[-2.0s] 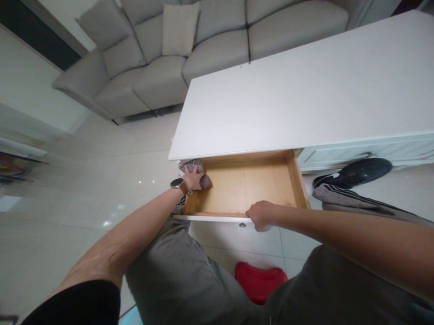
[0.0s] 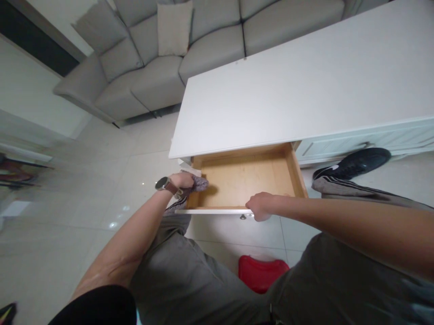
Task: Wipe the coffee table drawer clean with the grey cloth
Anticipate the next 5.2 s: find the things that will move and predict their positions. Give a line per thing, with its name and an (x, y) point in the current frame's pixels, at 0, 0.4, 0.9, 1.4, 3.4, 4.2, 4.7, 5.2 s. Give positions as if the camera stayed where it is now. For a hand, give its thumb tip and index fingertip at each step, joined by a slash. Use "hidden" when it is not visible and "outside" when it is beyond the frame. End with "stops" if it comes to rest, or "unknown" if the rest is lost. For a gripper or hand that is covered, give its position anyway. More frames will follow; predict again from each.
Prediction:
grey patterned cloth: (195, 185) (183, 177) (187, 190) (180, 178) (195, 188) (150, 173) (197, 184) (196, 175)
left hand: (190, 184)/(191, 185) (185, 181)/(187, 179) (184, 192)/(185, 190) (181, 181)/(182, 176) (182, 195)/(187, 195) (148, 173)/(147, 168) (200, 199)/(198, 177) (196, 181)/(197, 168)

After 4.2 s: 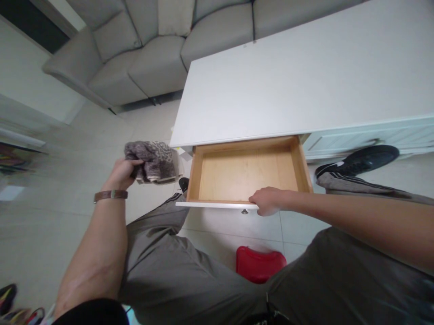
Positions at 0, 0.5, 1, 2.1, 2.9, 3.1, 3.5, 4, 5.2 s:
grey patterned cloth: (151, 161) (198, 175) (198, 166) (196, 181) (198, 165) (197, 166) (196, 184) (199, 175) (200, 163)
left hand: (149, 160)/(148, 156) (202, 190)/(200, 167) (198, 172)/(199, 158) (193, 186)/(197, 174) (192, 171)/(198, 158) (192, 170)/(197, 158) (193, 190)/(199, 183) (195, 178)/(200, 168) (198, 167)/(200, 156)

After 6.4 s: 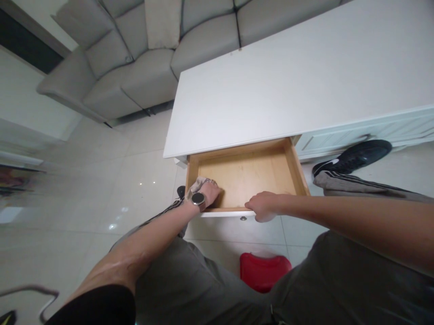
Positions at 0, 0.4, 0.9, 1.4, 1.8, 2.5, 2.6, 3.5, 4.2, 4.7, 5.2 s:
grey patterned cloth: (203, 187) (206, 171) (206, 169) (220, 175) (241, 180) (219, 176) (216, 176) (267, 165) (213, 171) (251, 170) (261, 175)
left hand: (217, 194)/(219, 193) (203, 172)/(208, 165) (205, 177)/(207, 168) (222, 178)/(220, 172) (243, 191)/(243, 177) unknown

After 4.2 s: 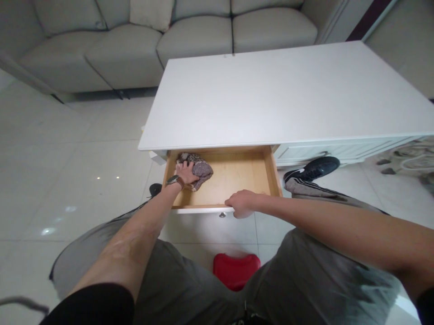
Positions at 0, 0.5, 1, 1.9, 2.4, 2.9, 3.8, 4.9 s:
grey patterned cloth: (194, 170) (232, 172) (242, 177) (191, 174) (209, 169) (253, 171) (191, 177) (193, 183)
left hand: (199, 178)/(193, 165) (240, 187)/(236, 168) (242, 192)/(244, 174) (191, 186)/(192, 168) (216, 179)/(211, 157) (257, 180)/(263, 169) (188, 188)/(195, 172) (201, 195)/(201, 177)
right hand: (236, 215)/(230, 209) (236, 215)/(230, 210) (236, 219)/(228, 214) (235, 220)/(229, 213) (234, 217)/(229, 212) (236, 216)/(230, 214) (236, 219)/(230, 213) (235, 213)/(239, 207)

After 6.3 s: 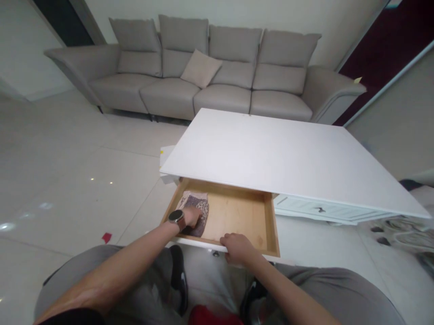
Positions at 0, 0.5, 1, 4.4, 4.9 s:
grey patterned cloth: (195, 213) (195, 213) (206, 208) (249, 212) (249, 213)
left hand: (190, 228)/(196, 222) (189, 221)/(191, 218) (205, 217)/(204, 215) (260, 233)/(260, 208) (260, 235)/(259, 210)
right hand: (228, 255)/(224, 248) (227, 255)/(222, 248) (226, 252)/(221, 247) (217, 240)/(209, 233) unknown

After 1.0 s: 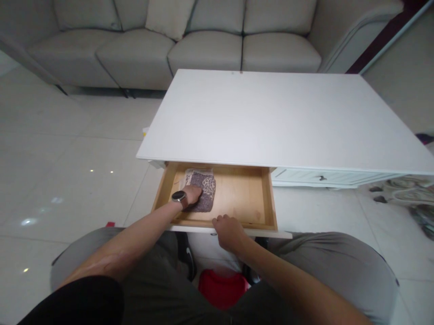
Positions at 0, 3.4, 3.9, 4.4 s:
grey patterned cloth: (199, 190) (245, 188) (246, 190) (242, 192)
left hand: (199, 198)/(199, 197) (257, 208)/(257, 183) (257, 210)/(256, 185) (243, 212)/(251, 191)
right hand: (222, 232)/(216, 227) (211, 223)/(202, 216) unknown

